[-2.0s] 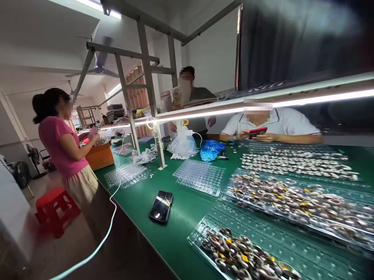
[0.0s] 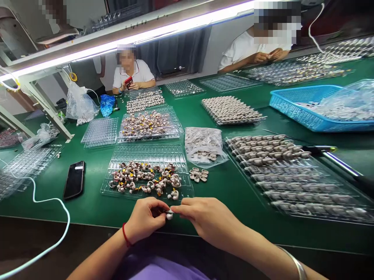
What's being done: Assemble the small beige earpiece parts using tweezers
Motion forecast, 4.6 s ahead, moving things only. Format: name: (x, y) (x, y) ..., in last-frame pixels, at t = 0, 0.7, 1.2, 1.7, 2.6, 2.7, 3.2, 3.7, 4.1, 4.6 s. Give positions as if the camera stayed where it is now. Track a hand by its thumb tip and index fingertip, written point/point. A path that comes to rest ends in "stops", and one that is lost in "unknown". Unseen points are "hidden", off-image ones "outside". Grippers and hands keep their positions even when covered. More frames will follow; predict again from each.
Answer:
right hand: (190, 213)/(171, 213) (192, 218)/(171, 212) (193, 216)/(174, 212) (182, 220)/(175, 217) (184, 223)/(176, 218) (184, 224)/(176, 219) (185, 224)/(176, 216) (185, 222)/(173, 213) (187, 219)/(173, 212) (188, 215)/(173, 213)

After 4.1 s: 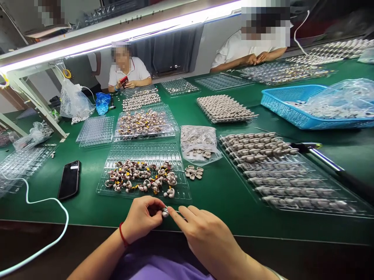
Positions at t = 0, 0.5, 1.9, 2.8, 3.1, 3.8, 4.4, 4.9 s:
beige earpiece with yellow tab: (165, 212) (164, 212) (170, 222) (185, 241) (183, 240) (181, 240) stops
white-tipped tweezers: (168, 212) (169, 210) (182, 232) (205, 271) (202, 269) (198, 266) (198, 266) (197, 270)
left hand: (162, 213)/(168, 211) (160, 211)/(167, 211) (173, 226)/(167, 217) (183, 241)/(184, 231) (180, 239)/(181, 228) (181, 239)/(181, 231) (179, 239)/(179, 224) (178, 240)/(179, 230)
right hand: (182, 216)/(169, 210) (183, 213)/(169, 211) (181, 221)/(173, 226) (200, 246)/(185, 240) (198, 246)/(183, 239) (200, 244)/(184, 242) (201, 243)/(185, 241) (206, 248)/(184, 242)

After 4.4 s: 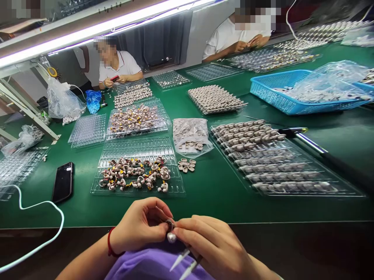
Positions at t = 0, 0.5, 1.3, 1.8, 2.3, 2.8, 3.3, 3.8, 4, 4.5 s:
beige earpiece with yellow tab: (171, 233) (171, 235) (171, 236) (176, 235) (178, 236) (179, 229) (173, 219) (172, 219) (172, 219) (165, 214)
white-tipped tweezers: (188, 261) (187, 265) (186, 267) (196, 264) (206, 259) (207, 231) (192, 224) (197, 221) (200, 234) (190, 219)
left hand: (172, 235)/(171, 219) (171, 235)/(172, 226) (170, 234)/(164, 223) (182, 246)/(171, 222) (182, 247)/(173, 227) (183, 244)/(178, 228) (170, 226)/(175, 216) (171, 226)/(174, 218) (170, 223)/(173, 215) (167, 219)/(165, 211)
right hand: (190, 238)/(176, 237) (194, 242)/(175, 238) (189, 246)/(171, 238) (187, 235)/(175, 236) (184, 238)/(180, 239) (179, 229)/(179, 232) (169, 226)/(171, 220) (176, 217)/(175, 222) (181, 221)/(176, 222) (187, 227)/(178, 203)

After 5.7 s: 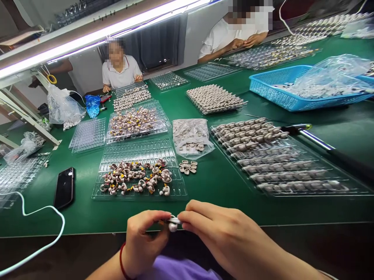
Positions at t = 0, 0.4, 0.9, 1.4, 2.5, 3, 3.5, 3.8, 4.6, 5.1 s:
beige earpiece with yellow tab: (172, 226) (171, 227) (173, 234) (175, 230) (177, 231) (177, 231) (176, 232) (173, 227) (169, 217) (174, 239)
white-tipped tweezers: (179, 222) (180, 223) (178, 230) (204, 239) (218, 234) (218, 236) (213, 237) (209, 241) (203, 229) (212, 269)
left hand: (164, 226)/(172, 219) (168, 228)/(172, 218) (173, 235)/(177, 225) (179, 236)/(177, 227) (185, 245)/(176, 228) (185, 247)/(175, 229) (185, 247)/(174, 228) (166, 241)/(172, 216) (171, 229)/(170, 219) (165, 247)/(177, 245)
right hand: (189, 219)/(181, 228) (192, 221)/(182, 230) (196, 230)/(180, 230) (177, 238)/(171, 225) (184, 231)/(179, 229) (183, 232)/(179, 229) (181, 230)/(176, 227) (185, 226)/(174, 223) (172, 224)/(176, 227) (189, 238)/(175, 233)

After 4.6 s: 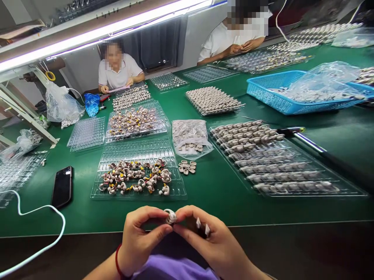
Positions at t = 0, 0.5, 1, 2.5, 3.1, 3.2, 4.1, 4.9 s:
beige earpiece with yellow tab: (169, 216) (176, 238) (177, 244) (173, 219) (168, 213) (169, 214) (169, 216) (170, 220)
white-tipped tweezers: (203, 228) (214, 268) hidden (191, 211) (187, 208) (187, 207) (183, 206) (181, 206)
left hand: (172, 228)/(170, 219) (166, 246)/(178, 245) (163, 255)/(179, 254) (166, 219)/(175, 217) (166, 218)/(173, 210) (167, 217)/(174, 210) (167, 219)/(173, 214) (164, 220)/(174, 217)
right hand: (173, 223)/(176, 226) (189, 237)/(177, 233) (201, 267)/(180, 251) (171, 215)/(176, 217) (170, 212)/(170, 214) (168, 213)/(171, 214) (167, 215)/(171, 216) (168, 220)/(173, 220)

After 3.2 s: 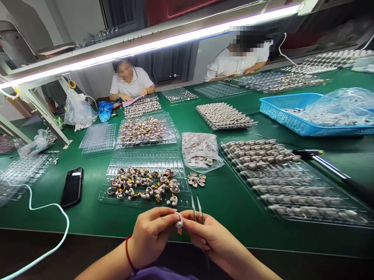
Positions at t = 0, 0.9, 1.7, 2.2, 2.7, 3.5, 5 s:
beige earpiece with yellow tab: (179, 222) (179, 225) (180, 229) (177, 223) (179, 221) (173, 220) (171, 227)
white-tipped tweezers: (198, 218) (194, 216) (191, 215) (193, 218) (196, 219) (189, 213) (184, 225)
left hand: (177, 226)/(184, 219) (176, 227)/(183, 223) (173, 228)/(184, 226) (173, 226)/(181, 220) (171, 225)/(181, 219) (171, 225)/(171, 221) (175, 229)/(173, 223)
right hand: (179, 221)/(180, 224) (178, 223)/(180, 225) (178, 228)/(182, 230) (173, 222)/(178, 223) (173, 229)/(177, 226) (170, 219)/(175, 223) (177, 222)/(170, 228)

